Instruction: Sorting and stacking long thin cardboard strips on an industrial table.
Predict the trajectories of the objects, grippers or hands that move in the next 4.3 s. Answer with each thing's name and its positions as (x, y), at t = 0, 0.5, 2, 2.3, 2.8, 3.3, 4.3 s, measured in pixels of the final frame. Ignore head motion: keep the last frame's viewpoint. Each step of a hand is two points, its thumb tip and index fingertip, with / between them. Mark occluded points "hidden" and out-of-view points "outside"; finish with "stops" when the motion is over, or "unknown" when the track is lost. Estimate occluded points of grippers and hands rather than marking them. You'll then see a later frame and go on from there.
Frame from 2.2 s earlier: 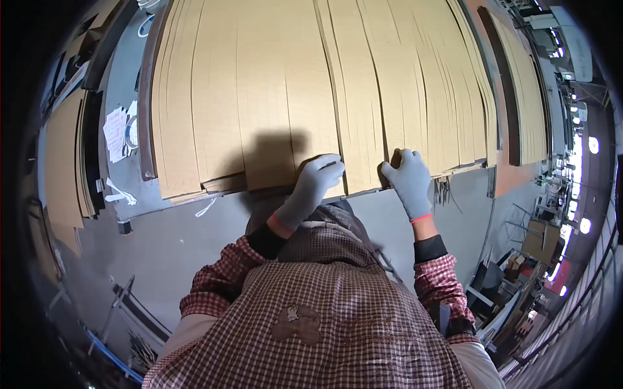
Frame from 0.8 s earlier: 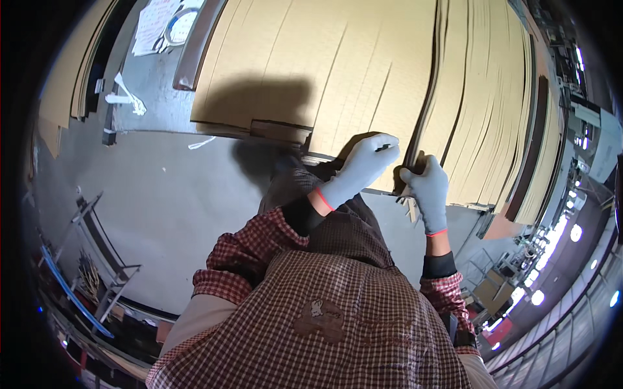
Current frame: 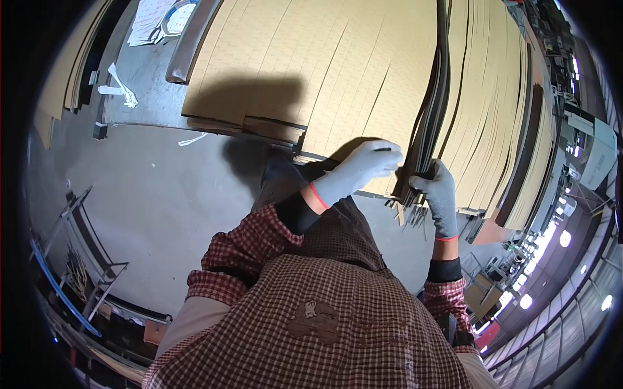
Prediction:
bundle of long cardboard strips: (439, 83) (435, 85) (447, 84) (464, 88) (456, 99) (464, 99) (411, 101)
left hand: (401, 156)/(403, 153) (403, 163)/(404, 161) (393, 176)/(390, 171) (414, 153)/(419, 157) (414, 124)/(426, 148) (435, 55)/(454, 77) (400, 146)/(403, 128)
right hand: (415, 177)/(421, 171) (405, 177)/(417, 173) (421, 180)/(431, 158) (440, 181)/(451, 154) (431, 186)/(443, 173) (431, 211)/(440, 179) (419, 186)/(435, 186)

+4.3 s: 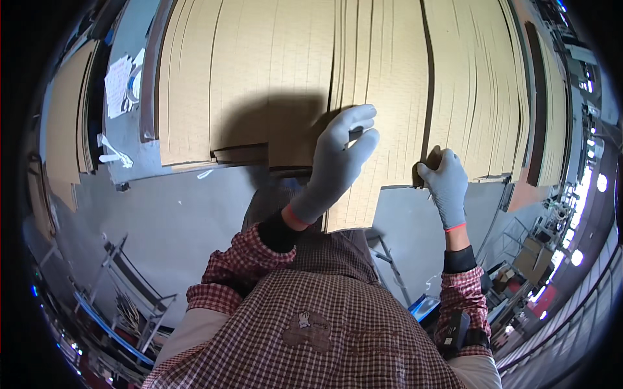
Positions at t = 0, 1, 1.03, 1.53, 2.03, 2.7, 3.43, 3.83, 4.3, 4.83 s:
bundle of long cardboard strips: (440, 73) (437, 68) (437, 68) (432, 67) (444, 63) (451, 73) (461, 44) (463, 42) (442, 72) (432, 67)
left hand: (370, 132)/(370, 111) (430, 166)/(430, 164) (430, 167)/(430, 164) (428, 161)/(428, 152) (455, 139)/(461, 145) (456, 135)/(467, 145) (460, 51)/(480, 65) outside (435, 63)/(451, 71) (438, 86)/(463, 104)
right hand: (421, 165)/(440, 160) (436, 167)/(440, 163) (436, 166)/(440, 163) (426, 169)/(440, 163) (452, 174)/(460, 170) (465, 176)/(467, 170) (499, 183)/(492, 153) (481, 223)/(483, 183) (461, 199)/(460, 172) (440, 179)/(425, 153)

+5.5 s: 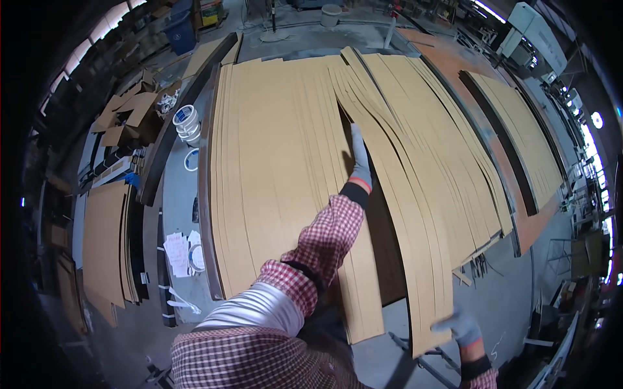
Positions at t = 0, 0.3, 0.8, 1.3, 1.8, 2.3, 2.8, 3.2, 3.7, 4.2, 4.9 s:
bundle of long cardboard strips: (401, 175) (400, 165) (349, 162) (337, 186) (354, 207) (354, 275) stops
bundle of long cardboard strips: hidden hidden hidden hidden hidden (436, 191) (425, 197) stops
left hand: (355, 126)/(377, 121) (352, 83)/(397, 85) (306, 73)/(336, 71) (298, 74)/(286, 67) (387, 252)/(392, 249) (413, 269)/(415, 263) (442, 290)/(441, 278) (451, 268)/(446, 255) (442, 283)/(438, 267) (435, 286)/(434, 271) (443, 273)/(444, 260)
right hand: (434, 330)/(429, 306) (425, 378)/(418, 357) (406, 358)/(402, 338) (378, 329)/(374, 314) (368, 326)/(364, 308) (441, 262)/(453, 255) (445, 256)/(452, 251) (450, 252)/(455, 248) (442, 255)/(450, 247) (442, 255)/(450, 246) (448, 253)/(451, 247)

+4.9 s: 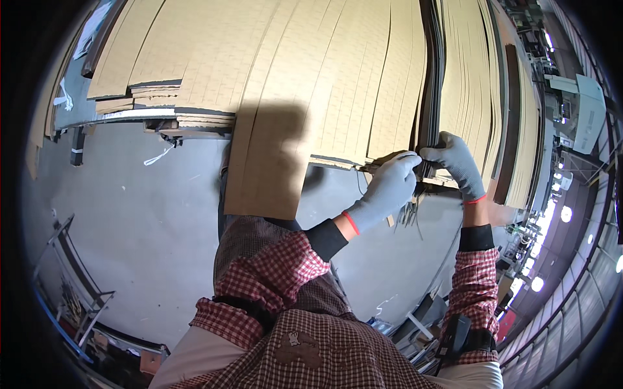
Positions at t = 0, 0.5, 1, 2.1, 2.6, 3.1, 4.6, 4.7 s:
bundle of long cardboard strips: (435, 68) (435, 59) (442, 53) (494, 30) (422, 45) (431, 60) (457, 65) (460, 65)
left hand: (410, 172)/(417, 156) (432, 155)/(404, 129) (430, 145)/(423, 132) (472, 34)/(461, 42) (414, 133)/(406, 134) (422, 175)/(408, 134) (461, 114)/(462, 125) (466, 110)/(466, 123)
right hand: (425, 151)/(430, 149) (426, 149)/(428, 150) (445, 155)/(439, 153) (410, 132)/(440, 120) (441, 143)/(431, 133) (437, 154)/(432, 146) (469, 161)/(464, 139) (471, 157)/(465, 136)

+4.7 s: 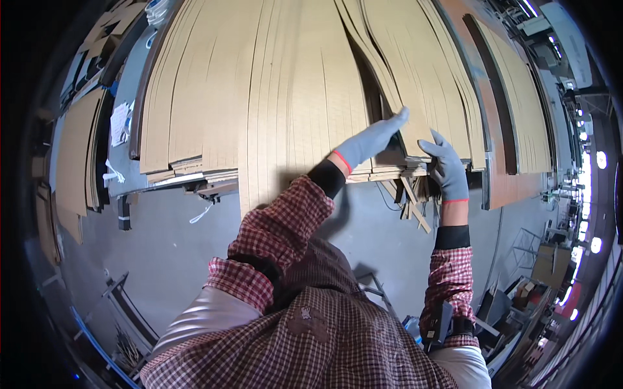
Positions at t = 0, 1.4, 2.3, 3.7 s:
bundle of long cardboard strips: (385, 73) (264, 71) (268, 110) (266, 347)
left hand: (401, 107)/(416, 116) outside (246, 196)/(262, 203) (214, 302)/(256, 304)
right hand: (423, 143)/(418, 127) (287, 242)/(310, 217) (272, 206)/(278, 199) outside

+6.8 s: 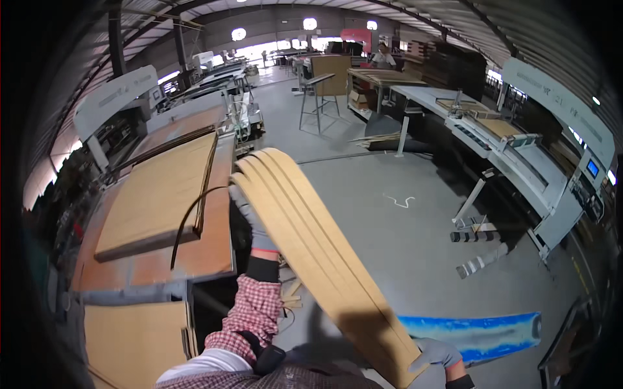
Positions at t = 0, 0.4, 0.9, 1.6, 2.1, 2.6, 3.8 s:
bundle of long cardboard strips: (316, 248) (345, 160) (381, 145) (452, 139) (457, 150) (449, 179) hidden
right hand: (415, 364)/(400, 342) (387, 241)/(380, 238) (414, 174)/(409, 182) (453, 148)/(452, 155) (453, 161)/(453, 165) (447, 201)/(446, 203) unknown

